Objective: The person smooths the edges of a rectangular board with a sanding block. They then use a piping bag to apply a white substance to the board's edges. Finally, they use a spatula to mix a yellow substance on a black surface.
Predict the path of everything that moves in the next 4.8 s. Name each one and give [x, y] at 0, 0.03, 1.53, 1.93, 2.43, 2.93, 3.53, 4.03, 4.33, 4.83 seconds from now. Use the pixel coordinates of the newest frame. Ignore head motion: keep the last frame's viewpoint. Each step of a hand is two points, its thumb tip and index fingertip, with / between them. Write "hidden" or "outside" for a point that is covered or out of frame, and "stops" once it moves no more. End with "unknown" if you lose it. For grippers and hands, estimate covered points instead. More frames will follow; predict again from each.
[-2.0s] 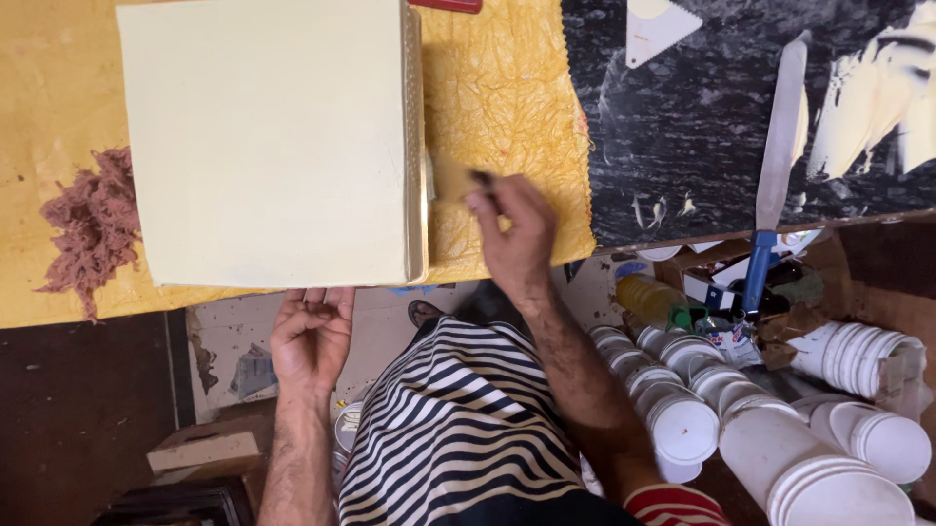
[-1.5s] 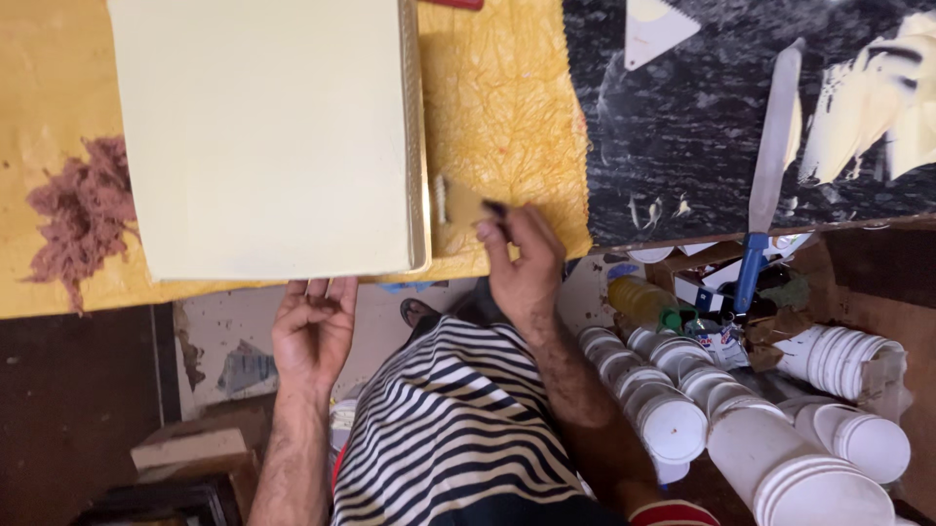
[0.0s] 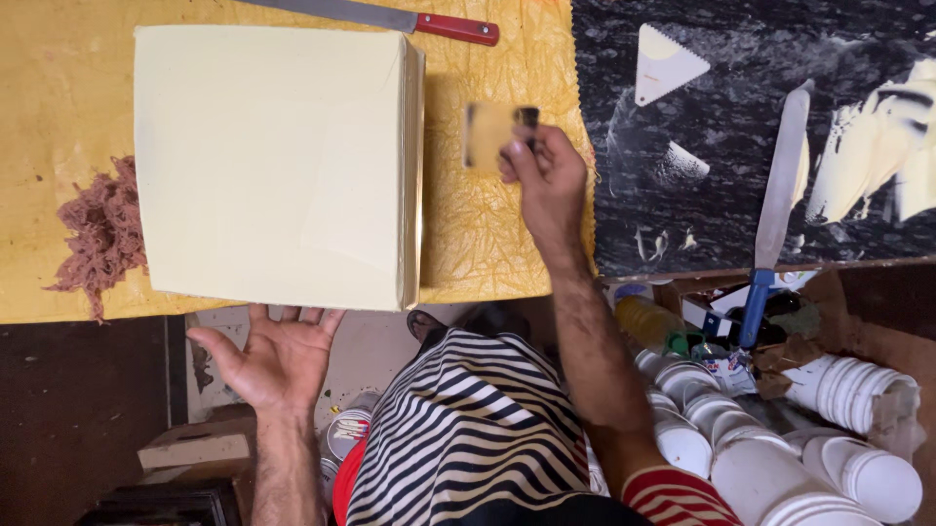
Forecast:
square cream-frosted cake on a board: [273, 168] [274, 171] [276, 164] [273, 158] [271, 157] [271, 151] [282, 148] [284, 148] [291, 166] [286, 159]
small shiny comb scraper: [497, 134] [491, 128] [453, 153] [473, 156] [466, 193] [458, 252] [687, 176] [501, 127] [482, 52] [460, 89]
left hand: [188, 337]/[262, 264] [188, 336]/[260, 264] [222, 327]/[303, 279] [226, 324]/[309, 278] [231, 320]/[312, 275] [249, 305]/[317, 266] [227, 320]/[283, 271] [233, 333]/[291, 269] [220, 338]/[275, 276] [223, 320]/[281, 267]
right hand: [518, 146]/[519, 130] [509, 138]/[510, 122] [465, 165]/[468, 147] [484, 175]/[488, 160] [478, 210]/[482, 202] [463, 257]/[471, 255] [685, 187]/[677, 172] [520, 137]/[522, 118] [501, 68]/[501, 47] [474, 110]/[475, 89]

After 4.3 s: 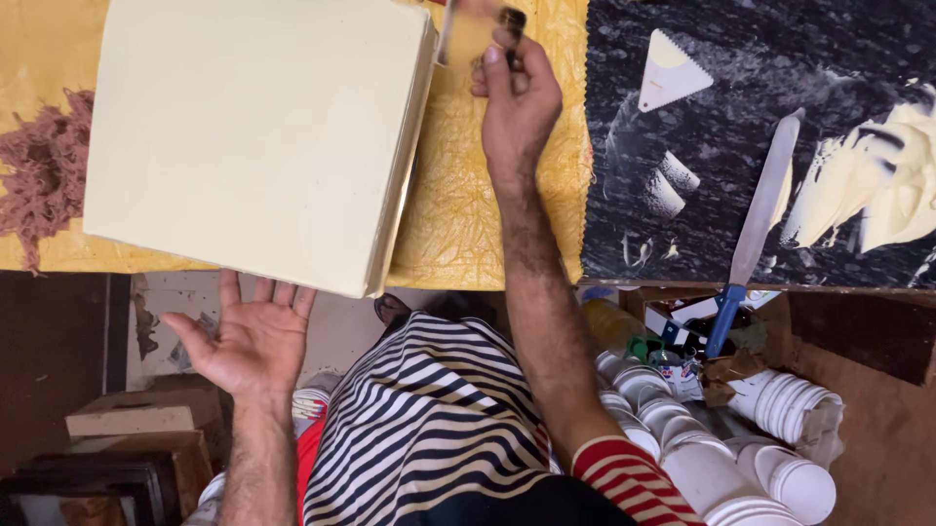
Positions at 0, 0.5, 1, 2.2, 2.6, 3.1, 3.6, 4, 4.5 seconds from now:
square cream-frosted cake on a board: [254, 134] [249, 126] [239, 117] [232, 106] [248, 106] [250, 107] [238, 94] [240, 91] [230, 89]
small shiny comb scraper: [475, 32] [447, 70] [436, 104] [433, 182] [427, 225] [437, 247] [643, 206] [621, 239] [556, 165]
left hand: [162, 321]/[230, 252] [167, 300]/[238, 242] [167, 299]/[249, 246] [177, 289]/[264, 237] [186, 286]/[274, 232] [195, 288]/[280, 235] [155, 293]/[242, 236] [149, 294]/[222, 232] [132, 300]/[222, 233]
right hand: [493, 52]/[496, 29] [461, 96]/[464, 73] [452, 123]/[451, 110] [447, 198]/[447, 199] [433, 235]/[440, 241] [445, 266]/[453, 263] [649, 235]/[656, 219] [631, 254]/[622, 237] [574, 179]/[571, 173]

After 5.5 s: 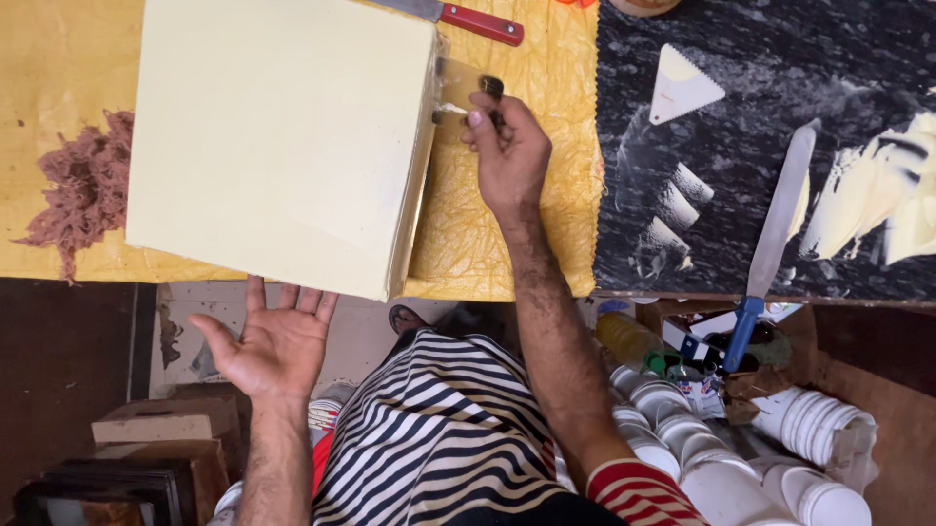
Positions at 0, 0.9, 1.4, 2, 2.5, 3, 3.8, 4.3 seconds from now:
square cream-frosted cake on a board: [281, 139] [280, 136] [278, 137] [270, 136] [261, 134] [228, 138] [259, 147] [334, 170]
small shiny comb scraper: [467, 94] [458, 164] [446, 193] [449, 215] [459, 238] [595, 233] [602, 134] [568, 34]
left hand: [187, 320]/[259, 261] [192, 314]/[270, 257] [200, 308]/[278, 251] [198, 309]/[278, 256] [198, 302]/[279, 249] [243, 294]/[271, 263] [354, 238]/[346, 230] [432, 164]/[416, 146]
right hand: [483, 110]/[481, 97] [469, 176]/[469, 175] [461, 204]/[463, 210] [465, 230]/[468, 233] [461, 262]/[466, 260] [599, 249]/[603, 242] [638, 129]/[624, 120] [497, 199]/[507, 168]

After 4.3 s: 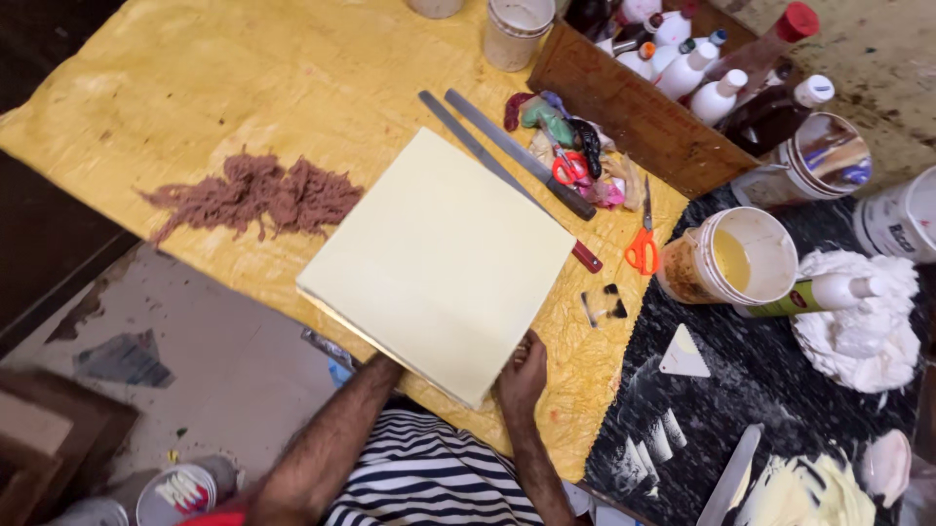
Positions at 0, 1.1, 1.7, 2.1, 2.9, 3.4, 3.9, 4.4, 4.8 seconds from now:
square cream-frosted cake on a board: [436, 266] [392, 187] [392, 194] [380, 204] [399, 204] [406, 207] stops
small red-handled scissors: [566, 165] [566, 165] [566, 165] [573, 125] [541, 147] stops
cream-filled piping bag: [543, 150] [543, 150] [543, 150] [543, 150] [543, 150] [543, 150] [543, 150] [543, 150] [563, 137]
left hand: [476, 296]/[472, 277] [391, 243]/[396, 224] [342, 300]/[347, 284] [348, 333]/[345, 309] [363, 366]/[356, 345] [368, 355]/[363, 327] [385, 338]/[390, 313] [391, 350]/[381, 308] [404, 362]/[393, 326]
right hand: [508, 346]/[525, 329] [513, 317]/[533, 317] [568, 267]/[584, 261] [569, 154]/[589, 131] [546, 147]/[562, 136] [599, 183]/[596, 183] [510, 391]/[527, 375] [516, 342]/[528, 332] [555, 146]/[573, 138]

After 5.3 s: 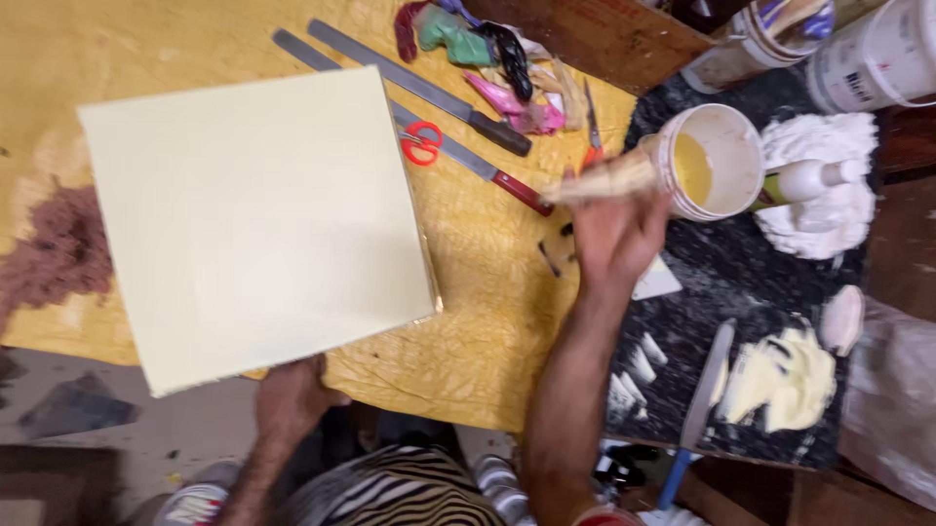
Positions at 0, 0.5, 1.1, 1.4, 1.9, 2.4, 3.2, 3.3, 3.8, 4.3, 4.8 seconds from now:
cream-filled piping bag: [607, 181] [443, 463] [302, 522] outside [287, 517] outside outside outside outside [398, 514] [405, 495]
reddish-brown stringy rag: [58, 251] [58, 251] [58, 251] [58, 251] [58, 251] [58, 251] [58, 251] [58, 251] [104, 219] [45, 239] [6, 302]
left hand: [348, 402]/[323, 373] [325, 422]/[328, 368] [273, 504]/[284, 487] [254, 508]/[266, 495] [232, 489]/[241, 482] [263, 520]/[285, 517] [192, 431]/[193, 434] [114, 341]/[67, 340] [126, 204]/[111, 198] [98, 238]/[88, 234] [354, 443]/[381, 435]
right hand: [664, 189]/[642, 159] [526, 454]/[515, 449] [400, 481]/[366, 503] [384, 475]/[353, 500] [388, 470]/[361, 494] [382, 517]/outside [481, 519]/outside outside [461, 525]/outside [485, 505]/[454, 509] [380, 495]/[378, 495]

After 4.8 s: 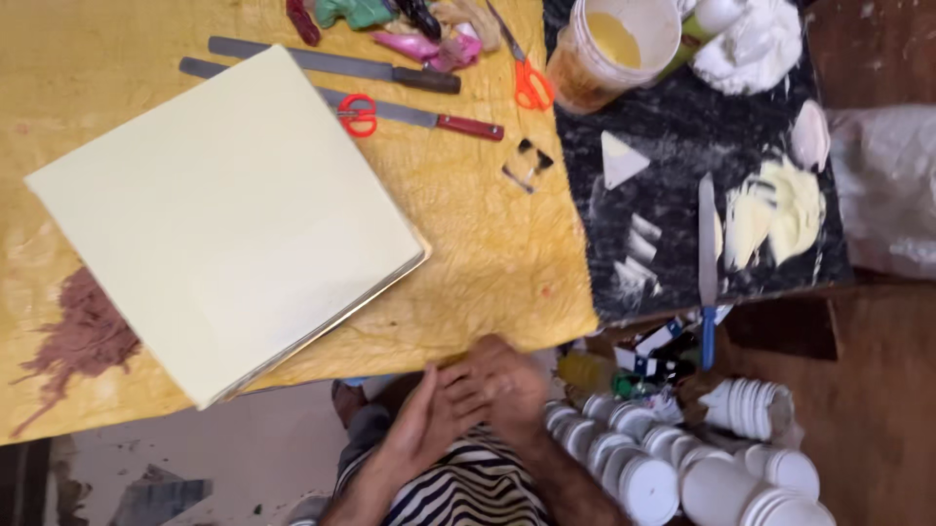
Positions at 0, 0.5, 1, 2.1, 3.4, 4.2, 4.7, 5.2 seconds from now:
cream-filled piping bag: [502, 392] [497, 381] [455, 408] outside [436, 397] [339, 367] [318, 370] [352, 349]
orange-handled scissors: [525, 69] [523, 60] [572, 177] [468, 440] [470, 283] stops
left hand: [437, 373]/[457, 363] [489, 347]/[496, 329] [452, 370]/[456, 342] [387, 486]/[411, 463] [376, 393]/[406, 384] [342, 445]/[336, 430] [327, 448]/[318, 430] [356, 430]/[350, 409]
right hand: [482, 371]/[480, 377] [532, 76]/[528, 62] [574, 202]/[565, 174] [515, 464]/[447, 434] [517, 381]/[493, 389] [436, 316]/[406, 364] [414, 318]/[387, 364] [449, 308]/[420, 349]

